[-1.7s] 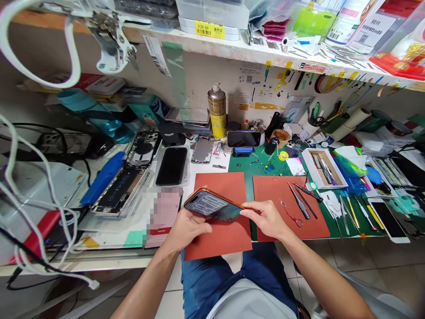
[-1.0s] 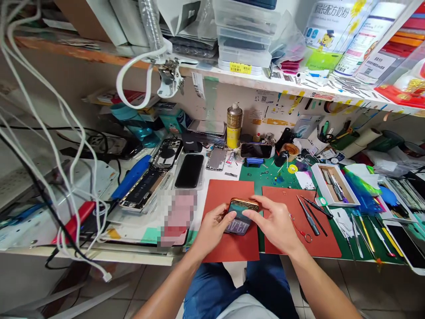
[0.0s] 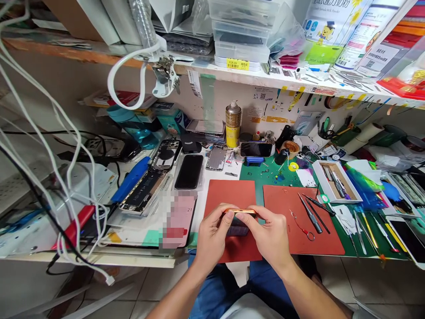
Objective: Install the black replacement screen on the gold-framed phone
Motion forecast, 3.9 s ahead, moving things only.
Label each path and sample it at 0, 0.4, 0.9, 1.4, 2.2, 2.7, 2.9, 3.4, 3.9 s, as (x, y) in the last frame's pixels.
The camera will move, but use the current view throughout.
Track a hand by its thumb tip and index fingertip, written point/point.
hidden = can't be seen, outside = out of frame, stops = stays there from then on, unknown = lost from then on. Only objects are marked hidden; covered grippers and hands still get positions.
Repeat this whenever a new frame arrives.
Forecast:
gold-framed phone with black screen: (239, 222) (239, 221) (238, 221) (237, 220) (236, 215) (237, 215) (237, 214) (237, 213) (240, 210)
left hand: (233, 210)/(239, 214) (232, 210)/(240, 213) (230, 209)/(239, 209) (227, 210)/(236, 203) (226, 215)/(234, 207) (228, 221)/(234, 212) (228, 223)/(235, 212) (227, 223)/(229, 209) (238, 228)/(245, 224)
right hand: (239, 212)/(241, 218) (244, 213)/(241, 218) (249, 212)/(239, 213) (250, 212)/(240, 209) (246, 216)/(237, 214) (246, 222)/(237, 216) (245, 225)/(237, 218) (243, 233)/(237, 216) (255, 212)/(253, 206)

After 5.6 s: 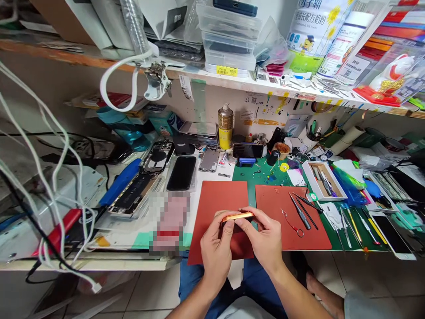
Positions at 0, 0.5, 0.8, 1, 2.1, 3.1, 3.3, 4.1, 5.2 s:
left hand: (232, 218)/(236, 216) (229, 219)/(235, 215) (227, 220)/(234, 214) (235, 220)/(236, 215) (228, 224)/(241, 214) (222, 223)/(236, 209) (222, 224)/(234, 206) (226, 226)/(237, 217) (224, 231)/(235, 210)
right hand: (236, 218)/(238, 212) (244, 217)/(239, 212) (248, 217)/(239, 209) (247, 221)/(240, 210) (251, 222)/(241, 214) (249, 218)/(240, 211) (248, 218)/(239, 211) (249, 221)/(248, 228) (250, 229)/(249, 232)

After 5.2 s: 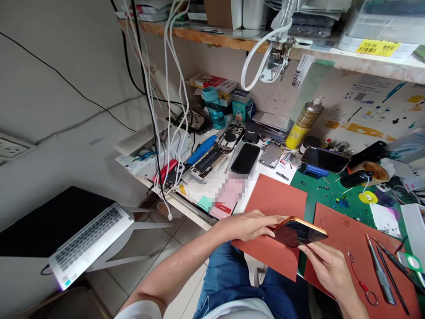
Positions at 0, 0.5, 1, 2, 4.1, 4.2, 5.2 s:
gold-framed phone with black screen: (299, 232) (288, 229) (283, 216) (283, 231) (289, 222) stops
left hand: (277, 234)/(294, 219) (271, 234)/(279, 222) (279, 212)/(278, 208) (278, 215)/(288, 217) (252, 245)/(266, 240) (250, 243)/(263, 236) (256, 269)/(266, 262)
right hand: (303, 247)/(298, 249) (297, 243)/(293, 248) (297, 239)/(292, 242) (301, 261)/(292, 244) unknown

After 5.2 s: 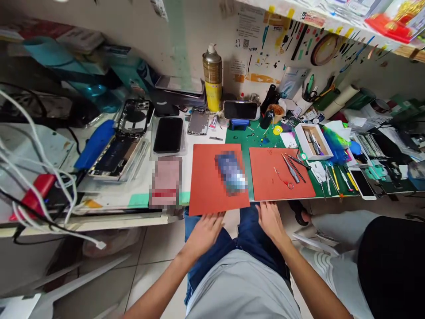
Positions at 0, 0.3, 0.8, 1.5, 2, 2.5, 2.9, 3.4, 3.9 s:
white workbench drawer: hidden hidden (238, 221) (235, 234) (231, 222) (224, 218) stops
small clear plastic bag of screws: hidden hidden hidden hidden (286, 217) (271, 226) (276, 197) (269, 194) (269, 193)
left hand: (223, 224)/(229, 214) (227, 207)/(224, 198) (225, 237)/(225, 227) (248, 240)/(257, 232) (247, 228)/(255, 219) (270, 220)/(268, 228) (275, 196)/(274, 200) (270, 187)/(273, 194) (268, 192)/(273, 190)
right hand: (256, 207)/(254, 199) (253, 202)/(256, 193) (264, 229)/(260, 223) (279, 215)/(280, 207) (290, 221)/(284, 215) (274, 228)/(274, 228) (276, 196)/(274, 203) (266, 189)/(263, 197) (269, 188)/(264, 195)

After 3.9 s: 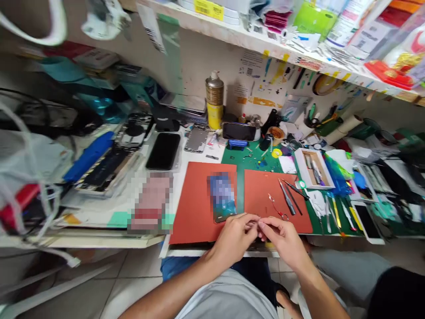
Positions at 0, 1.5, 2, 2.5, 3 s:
small clear plastic bag of screws: (259, 228) (262, 220) (259, 217) (259, 211) (261, 203)
left hand: (259, 226)/(265, 224) (257, 219)/(261, 225) (262, 210)/(260, 214) (260, 202)/(260, 206) (258, 206)/(264, 200)
right hand: (259, 224)/(254, 229) (260, 221)/(262, 231) (274, 213)/(268, 208) (273, 207)/(267, 207) (284, 205)/(279, 206)

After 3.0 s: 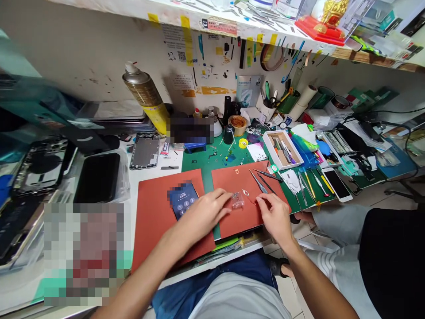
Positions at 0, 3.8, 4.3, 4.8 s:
right hand: (258, 198)/(255, 200) (279, 177)/(282, 173) (278, 153)/(284, 149) (293, 149)/(293, 153)

